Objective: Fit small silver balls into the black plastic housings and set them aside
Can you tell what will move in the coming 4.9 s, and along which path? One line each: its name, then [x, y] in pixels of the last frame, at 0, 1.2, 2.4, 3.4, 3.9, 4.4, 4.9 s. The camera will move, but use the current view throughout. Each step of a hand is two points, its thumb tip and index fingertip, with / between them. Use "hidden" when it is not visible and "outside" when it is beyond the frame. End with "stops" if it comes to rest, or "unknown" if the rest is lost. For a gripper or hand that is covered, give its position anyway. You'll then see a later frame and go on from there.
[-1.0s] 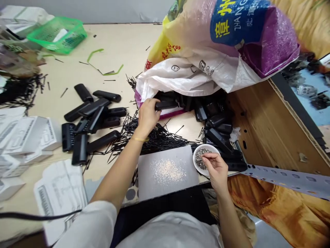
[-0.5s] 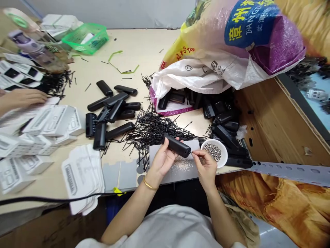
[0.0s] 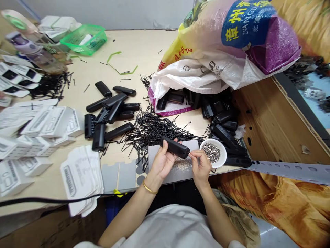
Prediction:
black plastic housing: [175, 147] [130, 119] stops
black plastic housing: [163, 101] [163, 97] [180, 144] [179, 156] [143, 107] stops
black plastic housing: hidden [177, 97] [177, 97] [177, 97] [177, 97] [181, 110] [175, 143]
left hand: [166, 141]/[170, 139] [157, 105]/[159, 96] [169, 138]/[174, 137] [182, 161]/[180, 150] [158, 92]/[153, 90] [185, 116]/[178, 105] [174, 137]/[172, 136]
right hand: [191, 153]/[190, 155] [212, 151]/[209, 150] [199, 151]/[196, 153] [208, 154]/[208, 151] [208, 148]/[205, 151] [209, 152]/[206, 152] [194, 152]/[193, 151]

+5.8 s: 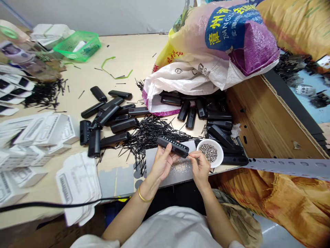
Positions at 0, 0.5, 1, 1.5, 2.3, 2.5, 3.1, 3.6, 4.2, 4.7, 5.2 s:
black plastic housing: [173, 147] [172, 148] [157, 174] [147, 130] [109, 114] [109, 114] [109, 114] [109, 114] [109, 114] [109, 114] hidden
black plastic housing: [191, 118] [191, 118] [191, 118] [191, 118] [183, 119] [175, 131] [173, 148] [173, 148] [170, 150] [159, 143] [145, 127]
left hand: [172, 144]/[169, 141] [171, 145]/[168, 141] [172, 157]/[166, 148] [141, 122]/[141, 125] [181, 127]/[174, 121] [175, 136]/[172, 128] [167, 141]/[171, 140] [169, 142]/[167, 139] [167, 142]/[165, 140] [164, 140]/[162, 138] unknown
right hand: [191, 155]/[189, 158] [191, 159]/[189, 162] [203, 157]/[199, 157] [204, 150]/[204, 152] [209, 153]/[207, 153] [200, 154]/[200, 153] [191, 156]/[189, 156] [191, 157]/[189, 159] [189, 159]/[186, 162] [207, 153]/[205, 152] [204, 150]/[204, 154]

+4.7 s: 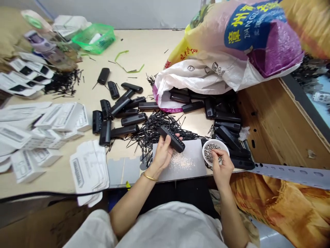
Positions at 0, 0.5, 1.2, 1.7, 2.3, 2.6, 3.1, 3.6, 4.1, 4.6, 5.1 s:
black plastic housing: [171, 138] [158, 117] [142, 92] stops
black plastic housing: [193, 107] [193, 107] [180, 119] [181, 147] [183, 148] [182, 149] [160, 113] [121, 104] stops
black plastic housing: [180, 98] [180, 98] [180, 98] [180, 98] [180, 98] [180, 98] [180, 98] [183, 98] [177, 131] [180, 143] [175, 144]
right hand: [215, 153]/[212, 152] [211, 150]/[210, 154] [209, 149]/[208, 147] [197, 155]/[196, 155] [200, 156]/[198, 157] [198, 156]/[196, 158] [213, 151]/[211, 150] [215, 149]/[212, 150] [203, 152]/[202, 151] [198, 153]/[196, 154] [204, 158]/[203, 157]

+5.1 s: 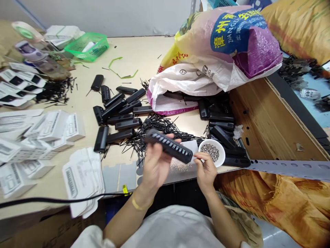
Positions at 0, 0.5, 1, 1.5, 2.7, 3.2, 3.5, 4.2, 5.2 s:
black plastic housing: [169, 145] [123, 102] [123, 107] stops
black plastic housing: [204, 110] [204, 110] [198, 106] [175, 144] [173, 156] [118, 124] stops
black plastic housing: hidden hidden hidden hidden hidden hidden hidden [172, 134] [175, 147]
left hand: [168, 146]/[167, 140] [137, 101]/[125, 93] [196, 115]/[195, 109] [172, 139]/[174, 137] [186, 159]/[180, 147] [147, 98]/[144, 95] [172, 95]/[176, 93] [172, 135]/[167, 128] [169, 143]/[170, 141]
right hand: [198, 157]/[197, 156] [206, 149]/[205, 153] [212, 152]/[210, 152] [194, 154]/[192, 154] [206, 153]/[204, 156] [205, 147]/[205, 152] [208, 148]/[207, 149] [192, 153]/[192, 153] [192, 154]/[190, 157]

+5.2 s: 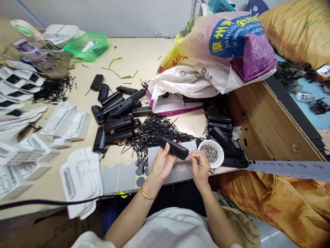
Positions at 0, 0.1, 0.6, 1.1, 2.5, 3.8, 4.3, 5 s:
black plastic housing: [174, 148] [173, 149] [172, 148] [172, 148] [111, 124] stops
black plastic housing: [222, 139] [222, 139] [222, 139] [222, 139] [218, 125] [172, 148] [143, 111] [137, 113]
left hand: [169, 144]/[170, 141] [168, 144]/[170, 142] [168, 142]/[164, 140] [167, 147]/[162, 141] [201, 127]/[211, 123] [167, 143]/[168, 141] [152, 116]/[145, 112] [208, 121]/[214, 113]
right hand: [191, 155]/[190, 157] [190, 155]/[189, 157] [191, 157]/[189, 157] [191, 157]/[188, 159] [208, 150]/[205, 152] [192, 156]/[189, 156] [208, 150]/[206, 150] [210, 150]/[208, 152]

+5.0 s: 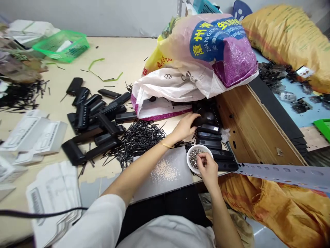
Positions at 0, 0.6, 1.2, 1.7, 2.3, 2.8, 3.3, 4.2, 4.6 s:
black plastic housing: [200, 121] [160, 160] [160, 159] [129, 123] [98, 122] stops
black plastic housing: [209, 129] [209, 129] [209, 129] [209, 129] [209, 128] [166, 138] [160, 160] [127, 132] [114, 120]
left hand: [195, 127]/[201, 118] [156, 155]/[159, 152] [157, 155]/[159, 152] [139, 128]/[137, 122] [201, 126]/[207, 125] [168, 140]/[166, 132] [154, 152]/[156, 151] unknown
right hand: [198, 156]/[197, 158] [179, 167]/[178, 167] [176, 167]/[174, 168] [197, 154]/[195, 154] [195, 156]/[193, 158] [189, 164]/[189, 162] [178, 168]/[177, 169] [195, 156]/[193, 156] [195, 155]/[193, 157]

